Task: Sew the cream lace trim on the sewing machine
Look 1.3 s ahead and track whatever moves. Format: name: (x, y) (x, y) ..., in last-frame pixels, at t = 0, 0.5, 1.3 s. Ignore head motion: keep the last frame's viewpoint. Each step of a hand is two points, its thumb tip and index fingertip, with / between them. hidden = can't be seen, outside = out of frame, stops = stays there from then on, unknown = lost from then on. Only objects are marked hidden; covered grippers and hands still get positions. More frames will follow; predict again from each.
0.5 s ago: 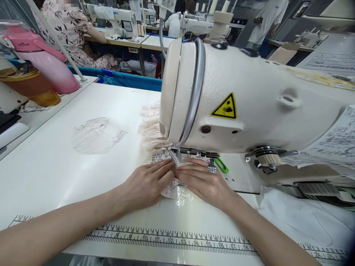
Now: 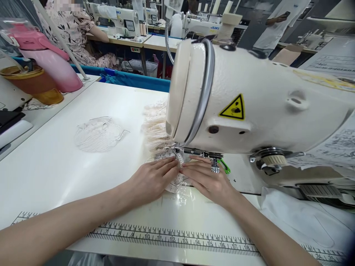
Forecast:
cream lace piece with trim: (176, 171) (168, 168) (171, 163)
left hand: (174, 180)/(180, 168) (157, 177)/(170, 171) (158, 171)/(173, 163)
right hand: (188, 173)/(180, 171) (176, 174)/(168, 176) (182, 170)/(173, 168)

